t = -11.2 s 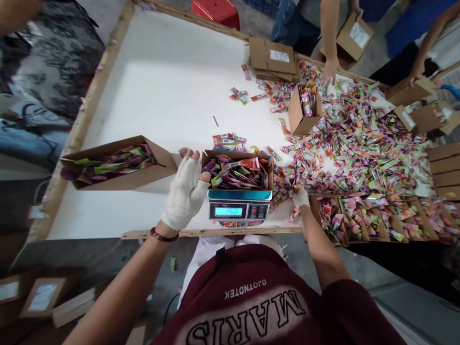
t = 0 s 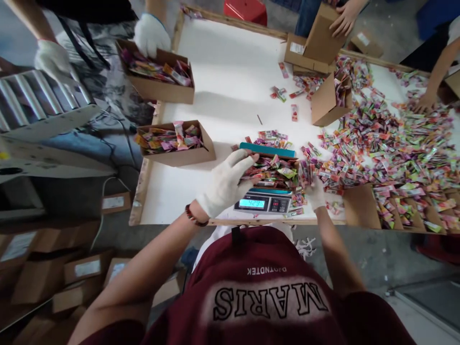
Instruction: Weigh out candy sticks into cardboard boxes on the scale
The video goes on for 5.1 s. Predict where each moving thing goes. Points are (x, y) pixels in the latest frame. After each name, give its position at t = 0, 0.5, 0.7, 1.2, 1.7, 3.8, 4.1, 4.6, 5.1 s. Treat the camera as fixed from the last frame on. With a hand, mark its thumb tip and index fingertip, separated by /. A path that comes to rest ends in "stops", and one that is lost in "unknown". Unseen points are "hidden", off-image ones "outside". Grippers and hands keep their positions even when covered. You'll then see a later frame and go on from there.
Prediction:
cardboard box of candy sticks: (267, 173) (267, 173) (267, 173) (267, 173) (267, 173) hidden (182, 155) (179, 138) (179, 138)
cardboard box of candy sticks: (372, 207) (372, 207) (372, 207) (372, 207) (372, 207) (369, 200) (334, 179) (275, 168) (272, 172)
handful of candy sticks: hidden (272, 162) (334, 138) hidden hidden hidden hidden hidden hidden
left hand: (254, 177)/(256, 157) (256, 161)/(260, 163) (308, 141)/(313, 138) (237, 163)/(238, 158) (207, 172)/(208, 165) unknown

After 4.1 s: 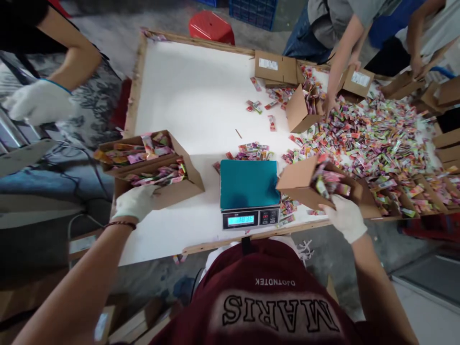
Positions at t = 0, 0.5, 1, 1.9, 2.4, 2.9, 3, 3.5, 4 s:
cardboard box of candy sticks: (158, 184) (153, 167) stops
cardboard box of candy sticks: (316, 185) (258, 184) (256, 188) stops
cardboard box of candy sticks: (374, 197) (374, 197) (374, 197) (374, 197) (374, 197) (374, 197) (374, 197) (369, 201) (356, 201)
handful of candy sticks: hidden hidden (255, 186) (263, 192) hidden hidden hidden hidden hidden
left hand: (168, 188)/(158, 195) (182, 186)/(179, 188) (242, 193)/(246, 182) (249, 189)/(256, 187) (209, 216)/(206, 209) (211, 215)/(211, 209) (215, 212)/(216, 205) (222, 213)/(225, 208) (271, 200)/(268, 192)
right hand: (323, 204)/(325, 205) (267, 207)/(262, 197) (261, 186)/(258, 179) (273, 195)/(259, 191) (294, 215)/(290, 210) (307, 210)/(304, 209) (306, 205)/(301, 200) (356, 190)/(360, 184) (359, 203)/(362, 204)

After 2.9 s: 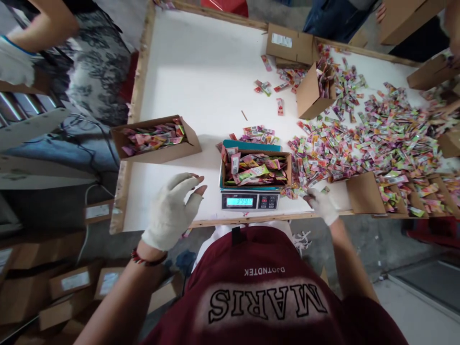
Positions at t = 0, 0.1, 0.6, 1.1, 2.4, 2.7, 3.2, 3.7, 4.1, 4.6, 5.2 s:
cardboard box of candy sticks: (257, 169) (257, 169) (257, 169) (255, 168) hidden (155, 138) stops
cardboard box of candy sticks: (374, 194) (374, 194) (373, 194) (360, 193) (249, 167) stops
handful of candy sticks: hidden hidden hidden hidden hidden hidden (251, 176) (356, 153) hidden hidden hidden
handful of candy sticks: hidden hidden hidden hidden hidden hidden hidden hidden (245, 157) (273, 152) hidden
left hand: (204, 188)/(205, 182) (208, 185)/(210, 179) (214, 185)/(219, 182) (268, 180)/(266, 173) unknown
right hand: (306, 198)/(304, 197) (305, 190)/(300, 185) (361, 182)/(367, 176) (362, 197)/(365, 197) (286, 181)/(283, 167) (258, 176)/(252, 174) (268, 180)/(254, 181) (363, 159)/(372, 131) (259, 165)/(249, 163) (283, 163)/(272, 164) (259, 165)/(253, 163)

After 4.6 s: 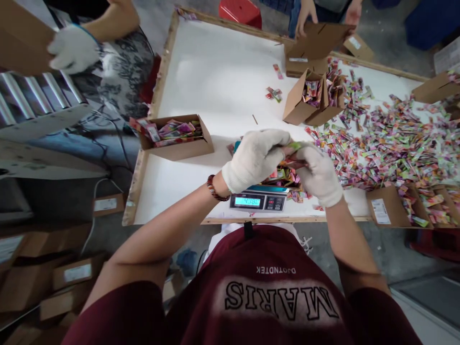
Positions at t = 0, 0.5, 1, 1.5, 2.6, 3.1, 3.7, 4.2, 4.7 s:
cardboard box of candy sticks: (272, 172) (272, 172) (272, 172) (274, 168) (164, 146) (172, 150) stops
cardboard box of candy sticks: (394, 206) (394, 206) (394, 206) hidden (271, 165) (279, 171) stops
handful of candy sticks: hidden (268, 166) (341, 149) hidden hidden hidden hidden hidden hidden
handful of candy sticks: hidden hidden hidden hidden hidden (255, 168) (291, 159) hidden hidden
handful of candy sticks: hidden hidden hidden hidden hidden hidden hidden (272, 169) (362, 143)
left hand: (287, 148)/(289, 150) (233, 153)/(238, 150) (254, 169)/(257, 167) (272, 190)/(272, 183) (201, 166)/(193, 155) (243, 189)/(246, 162) (281, 160)/(286, 161) (259, 172)/(258, 171) (345, 138)/(345, 134)
right hand: (298, 164)/(288, 164) (273, 166)/(267, 163) (335, 157)/(339, 151) unknown

